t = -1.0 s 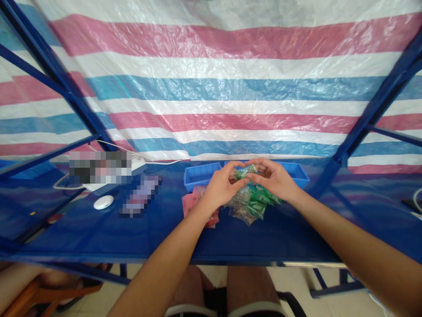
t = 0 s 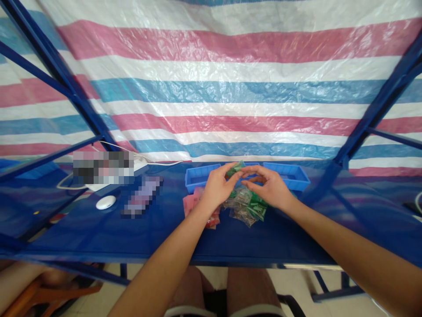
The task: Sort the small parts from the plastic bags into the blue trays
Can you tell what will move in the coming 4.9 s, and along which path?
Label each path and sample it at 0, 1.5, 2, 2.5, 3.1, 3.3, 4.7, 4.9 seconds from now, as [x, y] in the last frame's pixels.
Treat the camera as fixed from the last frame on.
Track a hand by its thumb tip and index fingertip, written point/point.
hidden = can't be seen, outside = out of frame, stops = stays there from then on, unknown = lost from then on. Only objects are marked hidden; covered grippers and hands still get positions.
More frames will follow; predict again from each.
small green bag of parts: [236, 169] [241, 170] [249, 168] [238, 169] [249, 165] [259, 158] [250, 173] [250, 173]
left hand: [243, 174]/[243, 165] [242, 174]/[241, 167] [241, 173]/[236, 164] [245, 176]/[245, 167] [237, 168]/[235, 158] [226, 162]/[231, 159] [232, 166]/[234, 161] [232, 166]/[234, 161]
right hand: [244, 183]/[242, 172] [253, 169]/[252, 166] [252, 169]/[253, 168] [251, 171]/[245, 172] [254, 167]/[258, 171] [264, 157]/[268, 159] [236, 218]/[230, 202] [234, 230]/[222, 208]

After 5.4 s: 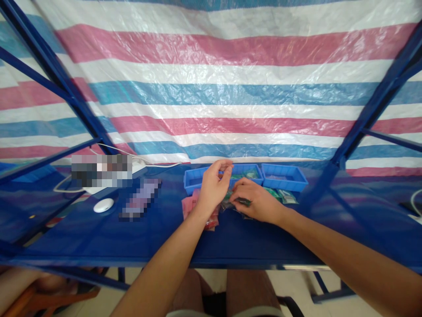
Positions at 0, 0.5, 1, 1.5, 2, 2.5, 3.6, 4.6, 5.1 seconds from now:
small clear bag of parts: [233, 203] [244, 182] [244, 180] [242, 172] [244, 170] [242, 175] [242, 171] [244, 174] [242, 177]
clear bag of brass pins: [242, 208] [238, 224] stops
left hand: [232, 168]/[233, 163] [234, 166]/[240, 166] [242, 180]/[241, 166] [244, 177]/[240, 166] [243, 177]/[238, 167] [241, 174]/[243, 171] [243, 177]/[239, 165] [243, 176]/[243, 172] [242, 173]/[243, 172]
right hand: [235, 203]/[230, 206] [248, 174]/[249, 170] [247, 175]/[247, 169] [248, 175]/[249, 170] [248, 175]/[251, 170] [248, 173]/[247, 171] [246, 176]/[246, 169] [251, 171]/[245, 168] [245, 178]/[247, 172]

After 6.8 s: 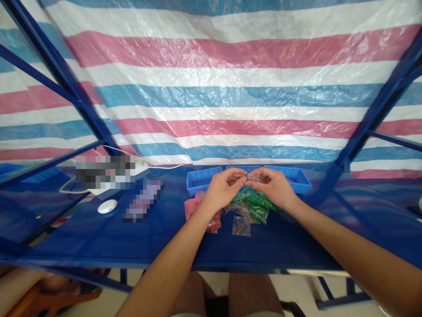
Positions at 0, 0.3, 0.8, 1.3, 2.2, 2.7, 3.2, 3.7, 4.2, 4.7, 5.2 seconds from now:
left hand: [247, 180]/[248, 176] [246, 179]/[246, 174] [248, 185]/[248, 176] [247, 190]/[248, 178] [246, 178]/[244, 175] [245, 177]/[245, 175] [246, 182]/[247, 175] [243, 179]/[247, 176] [250, 182]/[248, 177] [245, 179]/[246, 176] [242, 179]/[245, 178]
right hand: [247, 184]/[248, 178] [248, 183]/[248, 176] [248, 189]/[250, 179] [245, 190]/[250, 182] [250, 178]/[255, 172] [250, 176]/[252, 168] [249, 181]/[248, 175] [253, 178]/[250, 178] [252, 177]/[247, 176] [247, 181]/[248, 169] [250, 181]/[248, 180]

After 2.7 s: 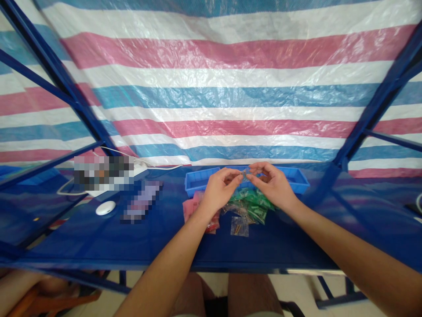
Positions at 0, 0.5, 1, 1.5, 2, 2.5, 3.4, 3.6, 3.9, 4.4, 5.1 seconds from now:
small clear bag of parts: [245, 173] [245, 178] [245, 179] [247, 178] [244, 177] [243, 179] [242, 177] [248, 179] [267, 169] [273, 176] hidden
right hand: [248, 176]/[250, 169] [247, 181]/[246, 175] [251, 179]/[248, 179] [250, 177]/[245, 177] [245, 181]/[246, 169] [248, 181]/[246, 180] [247, 180]/[243, 178] [249, 177]/[244, 177] [267, 166]/[263, 165] [275, 166]/[280, 170] [248, 201]/[244, 195]

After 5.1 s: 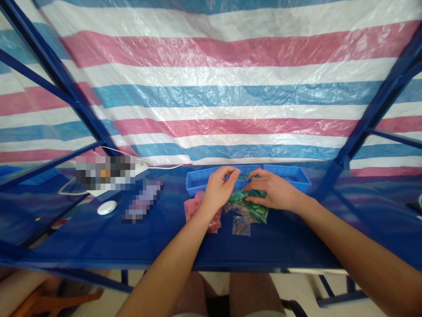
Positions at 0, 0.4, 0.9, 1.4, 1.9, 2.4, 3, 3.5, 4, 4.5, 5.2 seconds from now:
small green bag of parts: [247, 192] [246, 182] [246, 176] [246, 174] [247, 173] [246, 172] [245, 172] [245, 171] [246, 171] [248, 172] [244, 176]
left hand: [239, 172]/[241, 174] [251, 181]/[248, 170] [249, 181]/[245, 172] [248, 181]/[244, 172] [248, 181]/[244, 172] [246, 180]/[241, 171] [248, 180]/[242, 168] [247, 178]/[241, 171] [248, 181]/[241, 168] [248, 181]/[242, 170] [246, 184]/[245, 171]
right hand: [249, 200]/[245, 194] [253, 181]/[247, 177] [251, 176]/[250, 168] [249, 179]/[249, 171] [249, 179]/[248, 173] [248, 181]/[247, 173] [249, 179]/[248, 169] [249, 179]/[249, 171] [251, 178]/[250, 168] [250, 178]/[250, 168] [249, 182]/[245, 172]

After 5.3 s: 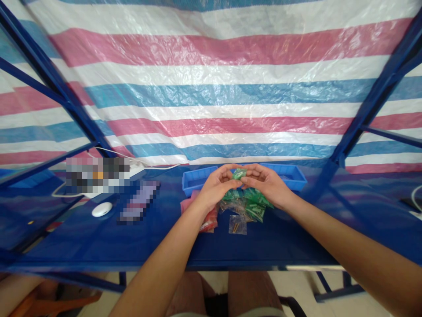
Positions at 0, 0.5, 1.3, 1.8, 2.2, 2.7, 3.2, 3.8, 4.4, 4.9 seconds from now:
small green bag of parts: [239, 174] [242, 170] [238, 169] [240, 173] [243, 170] [233, 173] [237, 174] [240, 170] [242, 173] [248, 162]
left hand: [243, 183]/[242, 169] [243, 178]/[239, 165] [240, 175]/[240, 169] [244, 179]/[242, 166] [242, 176]/[237, 167] [247, 179]/[244, 169] [245, 180]/[239, 161] [245, 181]/[245, 169] [241, 176]/[237, 164] [229, 168]/[228, 161]
right hand: [244, 180]/[241, 171] [246, 176]/[247, 171] [251, 167]/[250, 170] [244, 178]/[244, 177] [245, 175]/[246, 175] [246, 175]/[241, 172] [244, 177]/[243, 172] [247, 171]/[244, 172] [247, 173]/[244, 173] [252, 168]/[249, 161]

